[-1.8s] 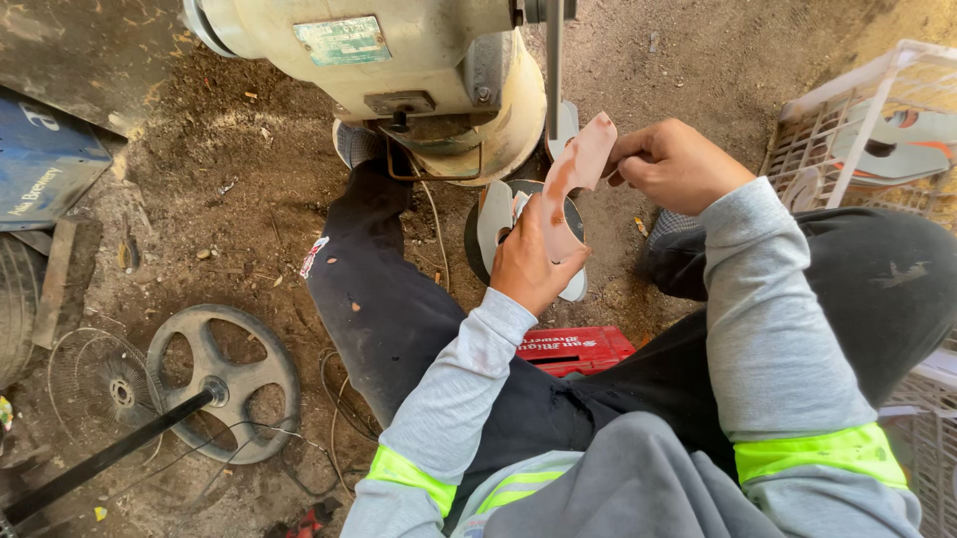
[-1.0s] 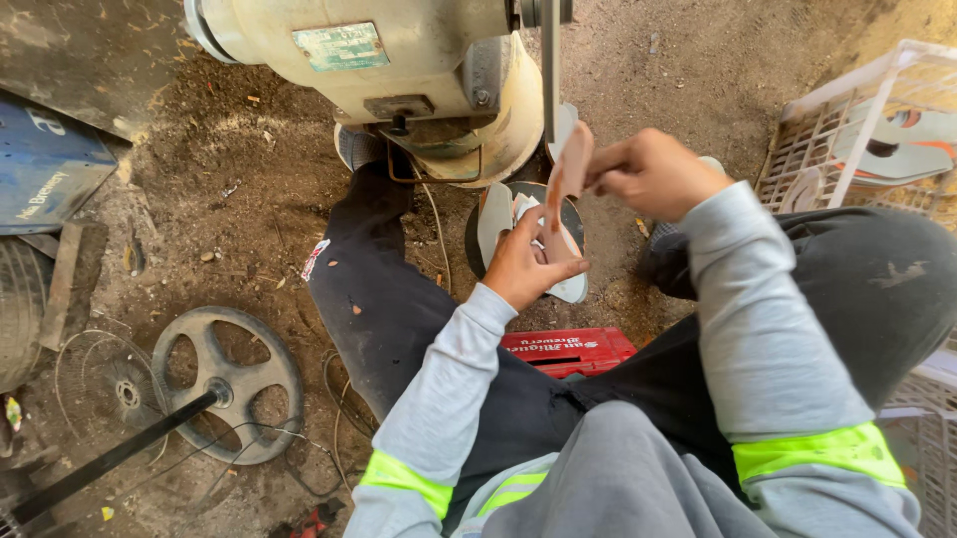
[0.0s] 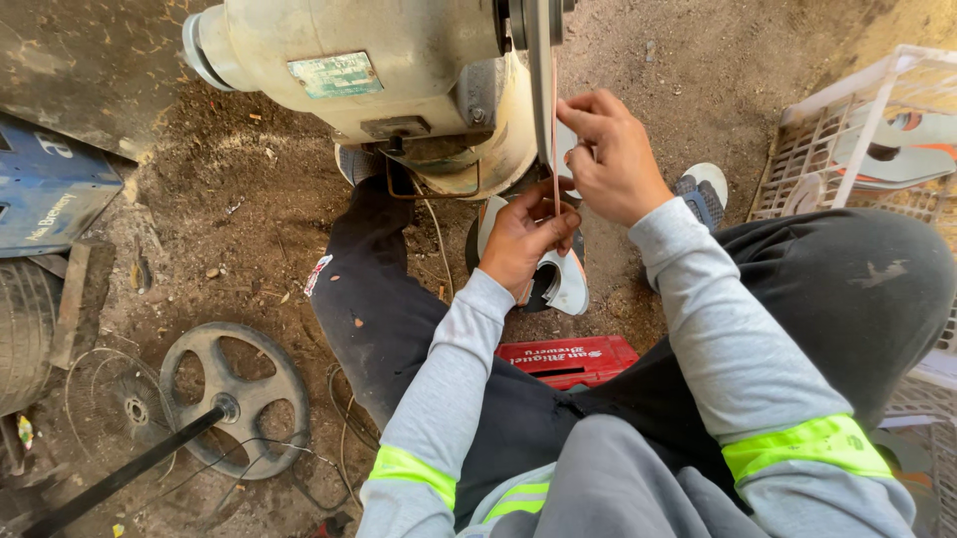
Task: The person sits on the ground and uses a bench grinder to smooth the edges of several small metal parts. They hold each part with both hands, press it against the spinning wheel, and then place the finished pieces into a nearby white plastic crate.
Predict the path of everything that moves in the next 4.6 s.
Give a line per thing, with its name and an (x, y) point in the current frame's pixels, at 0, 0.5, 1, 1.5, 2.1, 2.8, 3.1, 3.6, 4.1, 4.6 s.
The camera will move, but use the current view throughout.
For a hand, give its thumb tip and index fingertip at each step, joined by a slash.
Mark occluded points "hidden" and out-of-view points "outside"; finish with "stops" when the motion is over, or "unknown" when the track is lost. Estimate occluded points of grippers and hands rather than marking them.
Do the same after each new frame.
curved copper-pink metal plate: (555, 142) (574, 177) (554, 156) (569, 173) (582, 182) (574, 176) (555, 133) (556, 178) (566, 122) (558, 161)
left hand: (575, 219)/(573, 187) (574, 250)/(563, 210) (565, 237)/(564, 200) (568, 246)/(558, 206) (584, 259)/(570, 219) (581, 255)/(577, 222) (571, 200)/(577, 194) (574, 260)/(576, 232) (578, 194)/(586, 176) (572, 240)/(575, 226)
right hand: (586, 143)/(558, 103) (608, 167)/(582, 154) (580, 175)/(558, 128) (592, 164)/(569, 149) (614, 176)/(582, 168) (600, 174)/(571, 159) (577, 140)/(558, 95) (588, 186)/(562, 163) (590, 140)/(569, 88) (586, 187)/(561, 137)

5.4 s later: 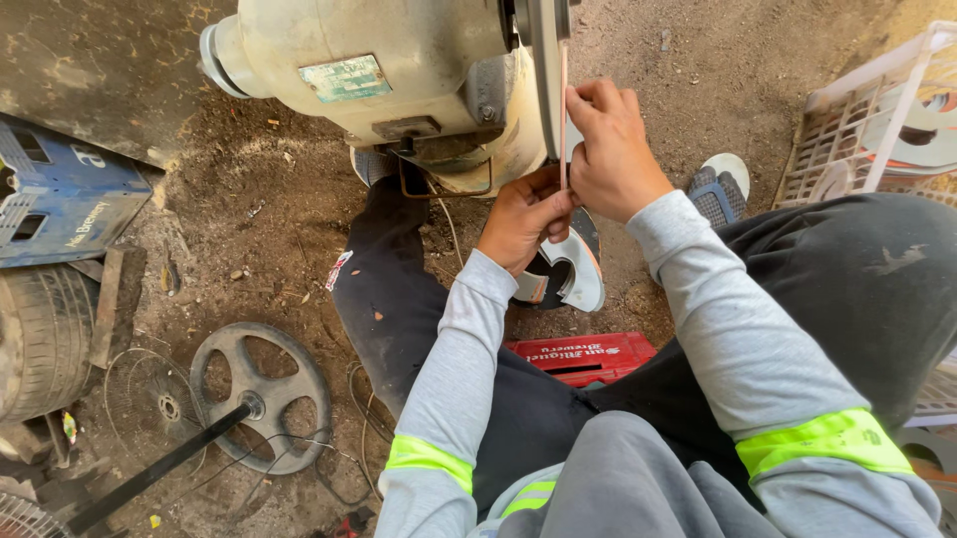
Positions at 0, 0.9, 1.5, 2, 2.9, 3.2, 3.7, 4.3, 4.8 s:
curved copper-pink metal plate: (564, 123) (585, 192) (566, 160) (577, 177) (569, 155) (568, 181) (564, 151) (562, 182) (562, 183)
left hand: (571, 194)/(578, 183) (602, 252)/(573, 196) (583, 209)/(583, 177) (599, 233)/(582, 185) (588, 211)/(587, 175) (584, 227)/(584, 189) (582, 201)/(581, 164) (585, 242)/(542, 190) (583, 240)/(580, 192)
right hand: (591, 148)/(568, 95) (628, 138)/(616, 132) (600, 137)/(567, 115) (620, 145)/(586, 134) (597, 136)/(574, 109) (595, 158)/(569, 127) (595, 137)/(563, 101) (623, 176)/(602, 175) (603, 149)/(568, 138)

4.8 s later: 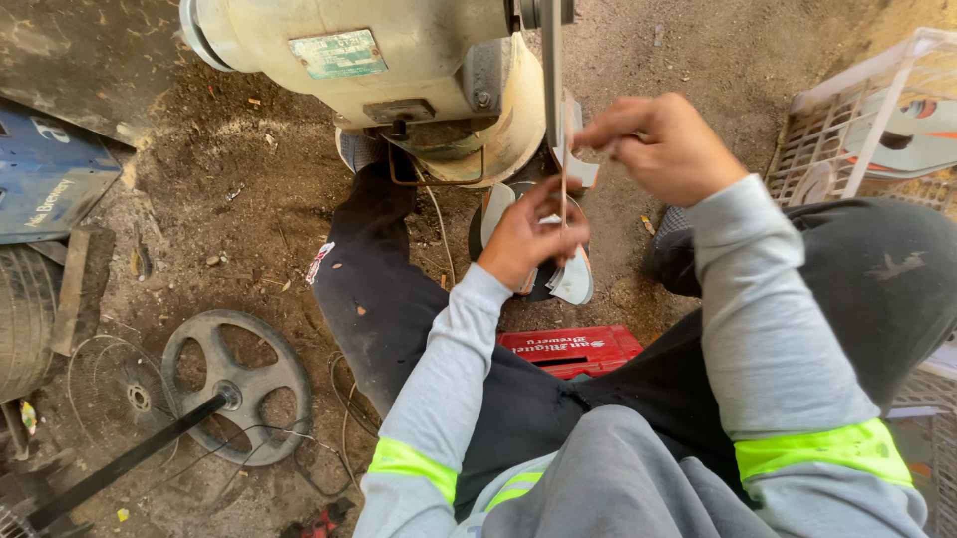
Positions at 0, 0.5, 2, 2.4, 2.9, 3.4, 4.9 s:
curved copper-pink metal plate: (564, 176) (625, 156) (581, 170) (569, 127) (588, 178) (570, 111) (608, 161)
left hand: (584, 235)/(580, 186) (597, 234)/(561, 180) (569, 241)/(558, 200) (582, 214)/(587, 185) (572, 248)/(563, 206) (573, 183)/(583, 168) (582, 249)/(585, 228)
right hand: (608, 143)/(573, 130) (629, 165)/(640, 143) (628, 162)/(598, 145) (606, 127)/(569, 90) (628, 171)/(604, 159) (592, 110)/(570, 76) (602, 182)/(564, 150)

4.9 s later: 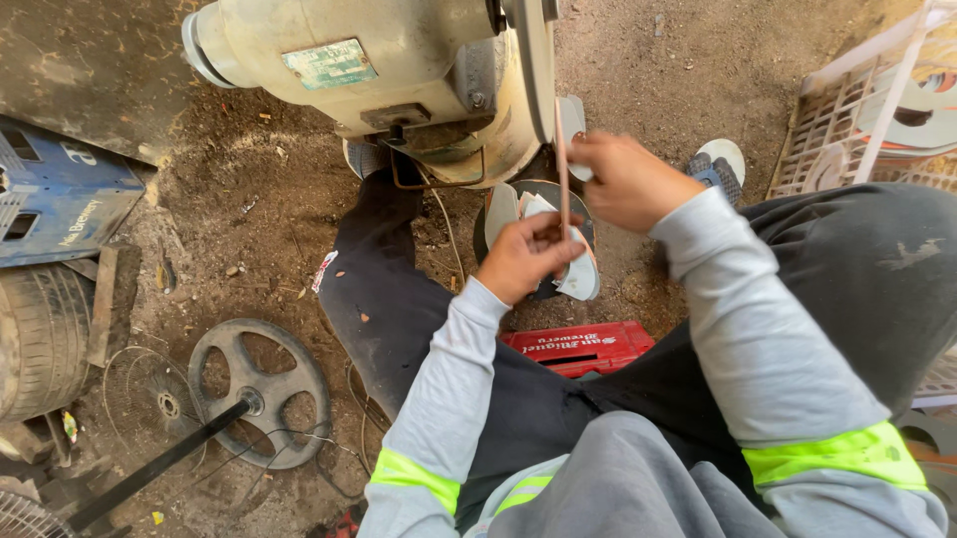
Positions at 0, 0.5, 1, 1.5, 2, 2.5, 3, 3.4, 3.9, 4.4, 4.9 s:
curved copper-pink metal plate: (562, 167) (552, 134) (562, 134) (574, 252) (557, 256) (575, 252) stops
curved grey metal plate: (496, 223) (496, 223) (496, 223) (496, 223) (487, 248) (489, 247) (495, 245) (488, 251) (581, 218) (551, 131) (543, 114)
left hand: (576, 248)/(580, 227) (581, 207)/(585, 185) (569, 218)/(574, 211) (536, 246)/(513, 230) (515, 229)/(496, 214) (512, 225)/(471, 201) (513, 226)/(480, 197) (503, 214)/(467, 187) (566, 245)/(551, 215) (578, 200)/(589, 176) (564, 207)/(575, 196)
right hand: (594, 180)/(554, 150) (591, 129)/(567, 93) (588, 161)/(559, 102) (587, 226)/(580, 207) (582, 231)/(581, 225) (594, 202)/(596, 194) (604, 184)/(611, 171) (578, 203)/(588, 186) (613, 146)/(615, 157) (579, 121)/(565, 102) (582, 136)/(554, 101)

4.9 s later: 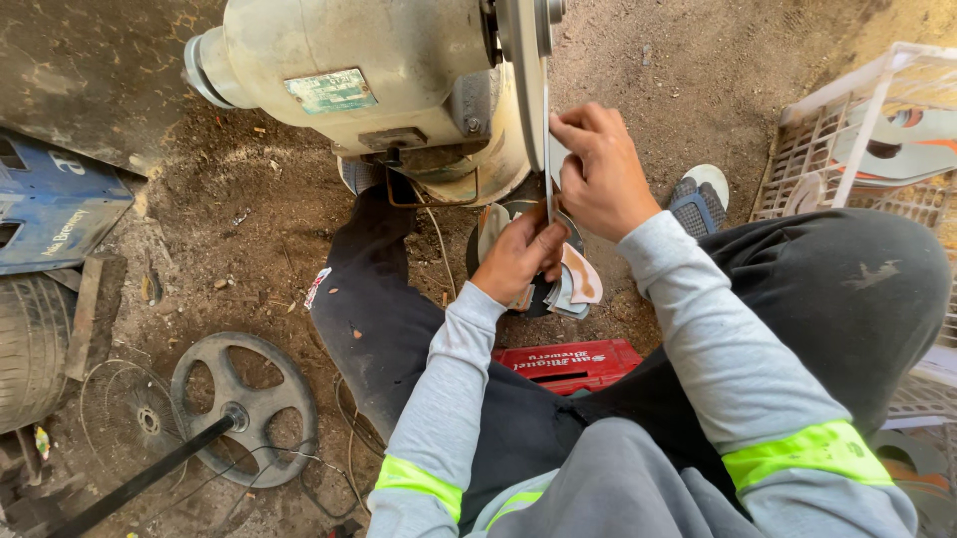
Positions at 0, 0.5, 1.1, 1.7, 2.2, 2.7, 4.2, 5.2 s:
curved grey metal plate: (546, 149) (549, 151) (552, 153) (576, 182) (547, 145) (569, 183) (548, 143) (547, 155)
left hand: (560, 227)/(570, 216) (566, 214)/(578, 193) (564, 213)/(573, 215) (578, 247)/(566, 213) (554, 210)/(565, 214) (577, 249)/(569, 206) (554, 208)/(564, 200) (554, 217)/(561, 210)
right hand: (578, 160)/(551, 126) (583, 143)/(561, 105) (582, 149)/(558, 115) (607, 163)/(579, 156) (572, 140)/(548, 109) (595, 156)/(574, 141) (574, 141)/(548, 94) (569, 155)/(551, 101)

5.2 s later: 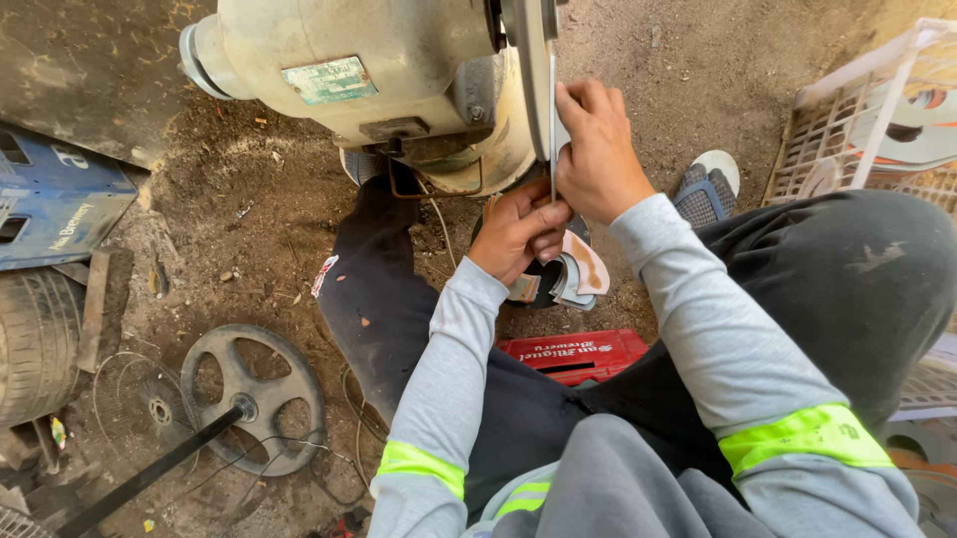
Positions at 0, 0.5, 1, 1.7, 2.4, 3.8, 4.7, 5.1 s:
curved grey metal plate: (553, 131) (601, 215) (582, 198) (554, 149) (556, 133) (564, 179) (590, 195) (619, 153)
left hand: (561, 205)/(569, 198) (650, 293)/(618, 265) (606, 260)/(567, 190) (592, 212)/(581, 178) (597, 194)/(584, 161) (598, 242)/(557, 191) (559, 254)/(549, 194) (608, 244)/(564, 195)
right hand: (577, 142)/(559, 87) (615, 239)/(596, 188) (606, 139)/(599, 135) (588, 144)/(555, 103) (584, 121)/(558, 88) (610, 160)/(581, 159) (625, 158)/(600, 155) (638, 166)/(648, 149)

